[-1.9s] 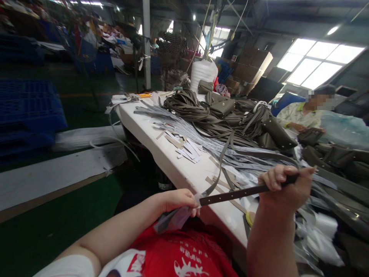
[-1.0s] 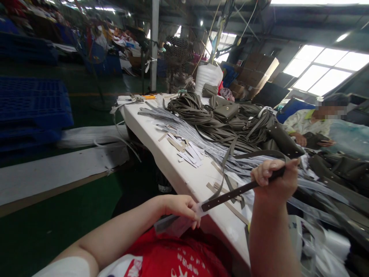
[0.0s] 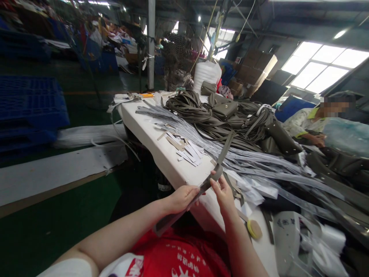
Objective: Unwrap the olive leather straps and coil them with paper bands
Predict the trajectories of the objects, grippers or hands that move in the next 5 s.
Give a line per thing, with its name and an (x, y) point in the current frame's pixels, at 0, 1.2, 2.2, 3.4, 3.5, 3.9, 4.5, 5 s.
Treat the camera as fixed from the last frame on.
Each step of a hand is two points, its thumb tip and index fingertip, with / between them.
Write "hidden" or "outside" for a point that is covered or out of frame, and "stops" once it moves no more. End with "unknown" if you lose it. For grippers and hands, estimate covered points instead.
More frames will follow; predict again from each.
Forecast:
olive leather strap pair: (209, 182) (231, 197) (216, 193) (207, 191) (208, 191) (205, 194) (211, 188) (243, 183)
clear plastic sleeve: (172, 220) (202, 202) (200, 207) (194, 204) (193, 203) (193, 205) (179, 216) (206, 212)
left hand: (201, 188)/(204, 199) (204, 204)/(202, 213) (210, 192)/(203, 208) (202, 189)/(197, 204) (202, 189)/(195, 205) (204, 189)/(198, 204) (216, 175)/(210, 191) (258, 166)/(248, 182)
right hand: (209, 181)/(209, 173) (244, 185)/(229, 184) (212, 183)/(199, 183) (217, 176)/(212, 178) (234, 169)/(228, 170) (218, 176)/(210, 178) (247, 154)/(234, 156) (303, 129)/(297, 129)

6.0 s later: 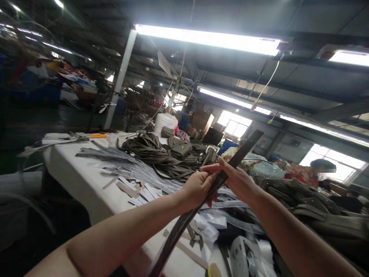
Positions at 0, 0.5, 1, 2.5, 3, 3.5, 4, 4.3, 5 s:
olive leather strap pair: (187, 218) (181, 230) (193, 253) (207, 227) (196, 197) (173, 184) stops
clear plastic sleeve: (173, 239) (174, 242) (191, 258) (207, 227) (196, 197) (173, 184) stops
left hand: (219, 171)/(215, 190) (224, 163)/(223, 178) (234, 162)/(231, 176) (91, 258)/(94, 254) (142, 174)/(144, 161) (166, 225)/(162, 210) (163, 225)/(160, 213) (163, 225)/(159, 214) (161, 223)/(160, 215)
right hand: (221, 157)/(205, 168) (227, 147)/(216, 152) (232, 148)/(218, 155) unknown

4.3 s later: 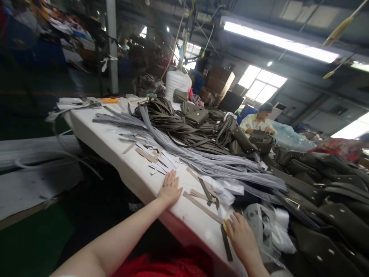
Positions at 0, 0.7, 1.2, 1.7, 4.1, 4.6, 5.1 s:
clear plastic sleeve: hidden hidden hidden hidden (273, 220) (242, 199) (221, 211)
left hand: (182, 187)/(178, 178) (180, 186)/(178, 179) (180, 186)/(179, 178) (179, 184)/(179, 178) (205, 168)/(204, 165) (156, 125)/(160, 128) unknown
right hand: (226, 223)/(227, 218) (199, 164)/(198, 163) (193, 169)/(193, 169) (234, 193)/(232, 182) unknown

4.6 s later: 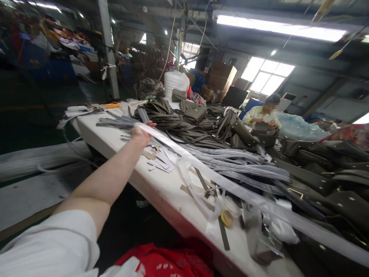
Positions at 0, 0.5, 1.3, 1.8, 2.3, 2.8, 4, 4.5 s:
clear plastic sleeve: (236, 190) (214, 201) (167, 224) (173, 227) (175, 204) (175, 195) (171, 208) (168, 220)

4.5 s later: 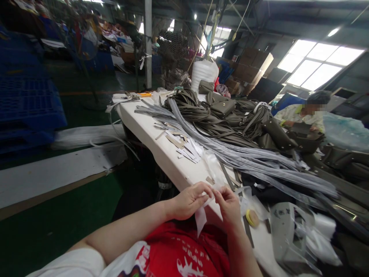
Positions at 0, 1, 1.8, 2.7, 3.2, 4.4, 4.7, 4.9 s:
clear plastic sleeve: (205, 204) (200, 195) (200, 192) (199, 204) (204, 201) (197, 183) (188, 172) (189, 172)
left hand: (209, 198)/(212, 200) (201, 183)/(202, 192) (206, 190)/(206, 199) (196, 190)/(201, 180) (210, 203)/(210, 194) (195, 176)/(202, 177) (190, 163)/(194, 165) (189, 164)/(193, 166)
right hand: (214, 191)/(217, 200) (208, 191)/(206, 195) (209, 192)/(207, 195) (210, 194)/(215, 202) (210, 194)/(213, 200) (211, 180)/(211, 176) (221, 165)/(220, 166) (227, 153)/(226, 154)

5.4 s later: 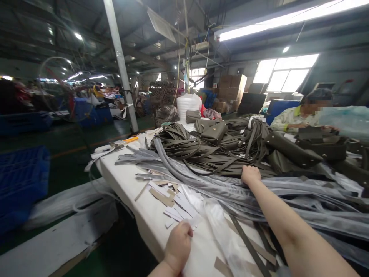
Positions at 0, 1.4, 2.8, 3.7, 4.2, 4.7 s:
clear plastic sleeve: (188, 235) (188, 239) outside outside outside outside
olive leather strap pair: (222, 167) (246, 171) outside outside outside outside
left hand: (184, 237)/(190, 239) (184, 236)/(191, 239) outside outside outside outside
right hand: (245, 173)/(244, 171) (262, 172)/(260, 174) unknown

